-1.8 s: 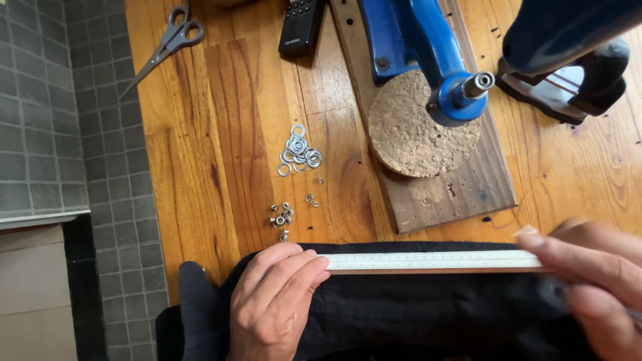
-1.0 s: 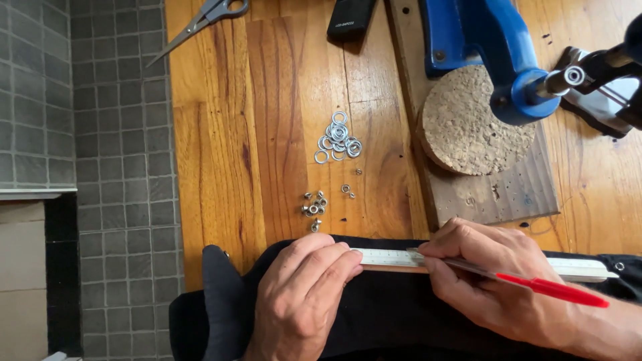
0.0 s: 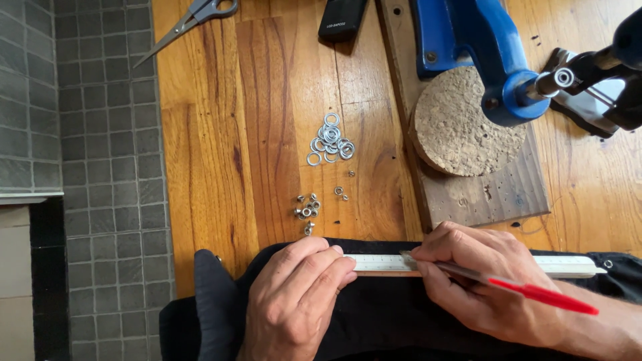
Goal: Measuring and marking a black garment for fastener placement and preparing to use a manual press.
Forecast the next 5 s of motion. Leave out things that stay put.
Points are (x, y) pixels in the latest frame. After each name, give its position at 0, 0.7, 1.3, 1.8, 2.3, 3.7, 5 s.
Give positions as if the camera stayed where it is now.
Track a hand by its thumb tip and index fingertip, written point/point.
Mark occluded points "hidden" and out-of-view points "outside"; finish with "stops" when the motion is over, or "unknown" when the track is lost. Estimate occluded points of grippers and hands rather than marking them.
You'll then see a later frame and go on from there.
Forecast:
red-capped ballpoint pen: (500, 283) (498, 284) (502, 277) (497, 287) (520, 269) (431, 246) (426, 253)
left hand: (352, 261)/(348, 264) (352, 263)/(348, 262) (352, 262)/(348, 263) (351, 262)/(349, 262) (352, 262)/(351, 264) (330, 263)/(328, 259) (330, 263)/(327, 259)
right hand: (420, 267)/(422, 260) (420, 270)/(418, 262) (423, 263)/(421, 254) (421, 269)/(417, 262) (435, 258)/(432, 251) (370, 262)/(369, 251) (370, 262)/(367, 256)

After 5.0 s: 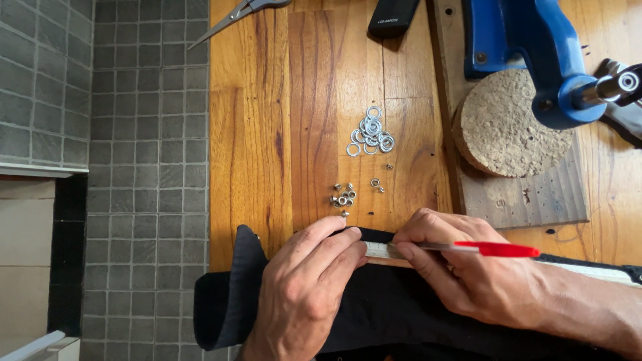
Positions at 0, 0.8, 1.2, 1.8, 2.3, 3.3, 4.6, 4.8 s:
white ruler: (473, 261) (476, 262) (478, 263) (493, 262) (481, 261) (473, 258) stops
red-capped ballpoint pen: (461, 248) (463, 247) (529, 230) (502, 237) (448, 242) (418, 227) stops
left hand: (366, 249)/(363, 245) (366, 252)/(363, 248) (366, 248)/(364, 247) (341, 246)/(346, 238) (339, 244)/(340, 241) (337, 240)/(333, 231) (338, 241)/(332, 232) (339, 256)/(333, 224)
right hand: (405, 252)/(401, 247) (407, 249)/(399, 243) (438, 237)/(428, 232) (425, 238)/(418, 233) (381, 258)/(382, 245) (365, 239)/(362, 231) stops

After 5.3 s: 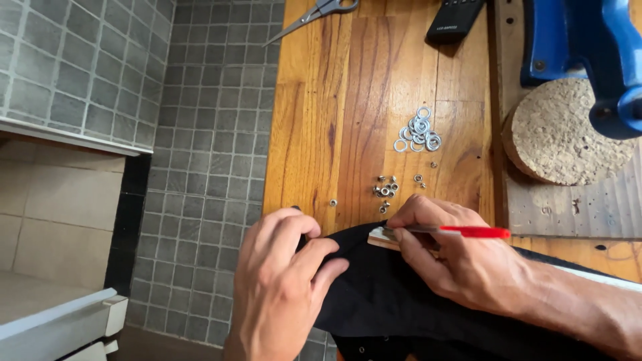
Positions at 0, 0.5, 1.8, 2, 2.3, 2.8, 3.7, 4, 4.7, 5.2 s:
white ruler: (522, 267) (522, 267) (543, 285) (545, 286) (560, 292) (614, 297) (610, 294) (605, 296) (613, 296) (603, 291)
red-capped ballpoint pen: (446, 231) (553, 259) outside outside outside (583, 327) (626, 336) (634, 313) (603, 317) (600, 313)
black garment: (446, 313) (447, 308) (554, 341) (553, 342) (548, 342) (525, 336) (518, 337) (518, 335) (520, 338) (516, 329)
left hand: (346, 256)/(331, 249) (336, 234)/(330, 244) (439, 260)/(431, 271) (443, 262)/(437, 267) (441, 262)/(444, 259) (467, 272)/(496, 262) (484, 262)/(484, 250) (485, 251)/(478, 250) (444, 295)/(444, 272) (432, 252)/(446, 241)
right hand: (397, 237)/(396, 228) (453, 229)/(434, 205) unknown

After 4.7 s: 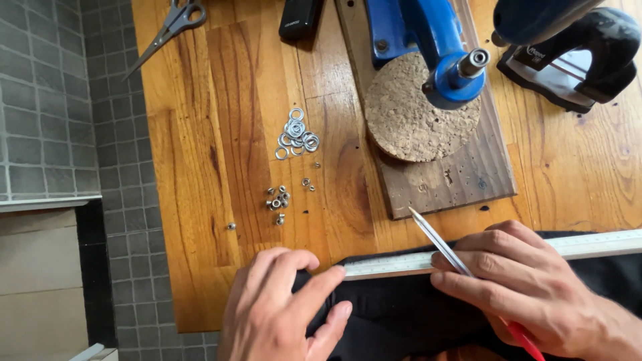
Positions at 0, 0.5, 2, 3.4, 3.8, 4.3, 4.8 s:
white ruler: (494, 256) (484, 254) (485, 254) (480, 245) (478, 245) (478, 249) (471, 248)
red-capped ballpoint pen: (475, 284) (472, 281) (498, 308) (500, 265) (501, 265) (490, 259) (423, 249)
black garment: (431, 313) (423, 307) (418, 300) stops
left hand: (343, 295)/(338, 273) (325, 255)/(337, 241) (356, 268)/(352, 233) (349, 254)/(341, 241) (349, 253)/(332, 247) (350, 252)/(330, 251) (349, 259)/(330, 245)
right hand: (450, 349)/(435, 276) (451, 279)/(437, 252) (470, 305)/(456, 278) (484, 270)/(473, 240) (480, 268)/(470, 239) (434, 257)/(429, 249) (385, 254)/(386, 248)

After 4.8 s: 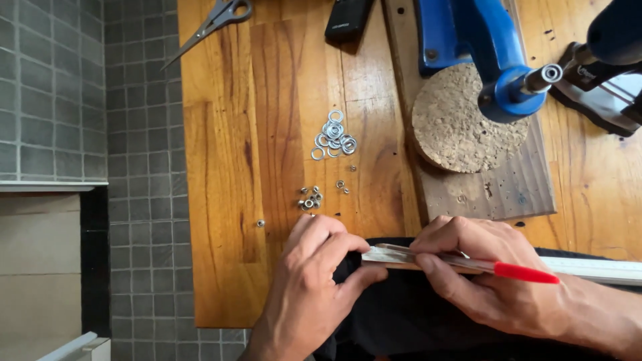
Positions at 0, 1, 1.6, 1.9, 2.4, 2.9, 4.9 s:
white ruler: (517, 265) (518, 264) (519, 263) (521, 265) (522, 264) (522, 272) (296, 169)
red-capped ballpoint pen: (466, 263) (461, 270) (459, 277) (461, 279) (462, 276) (567, 276) outside
black garment: (441, 311) (441, 311) (441, 311) (441, 311) (441, 311) (441, 311) (532, 319)
left hand: (385, 267)/(365, 251) (380, 263)/(368, 254) (381, 264)/(369, 256) (382, 266)/(369, 256) (382, 266)/(370, 256) (386, 275)/(373, 269) (361, 295)/(368, 251)
right hand: (426, 264)/(425, 258) (421, 269)/(415, 259) (417, 273)/(411, 266) (419, 274)/(409, 265) (418, 272)/(408, 263) (542, 307)/(537, 297) outside

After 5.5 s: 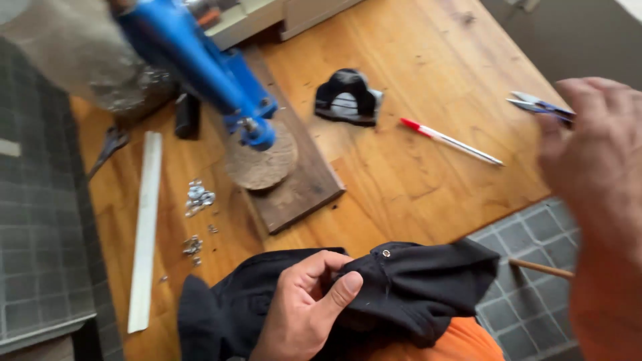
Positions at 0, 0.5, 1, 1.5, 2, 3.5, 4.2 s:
black garment: (346, 296) (333, 300) (337, 306) (342, 299) (340, 298) stops
blue thread snips: (544, 107) (496, 156) (421, 308) (410, 308) (400, 307) (402, 306) (400, 299)
left hand: (359, 277)/(361, 278) (329, 282)/(333, 290) (336, 273)/(338, 301) (351, 290)/(360, 294) (355, 289)/(364, 295) (356, 286)/(362, 291) (354, 282)/(360, 299)
right hand: (546, 113)/(561, 84) (519, 144)/(499, 180) (414, 330)/(399, 278) (395, 322)/(402, 285) (384, 317)/(392, 284) (384, 311)/(389, 289) (383, 304)/(388, 273)

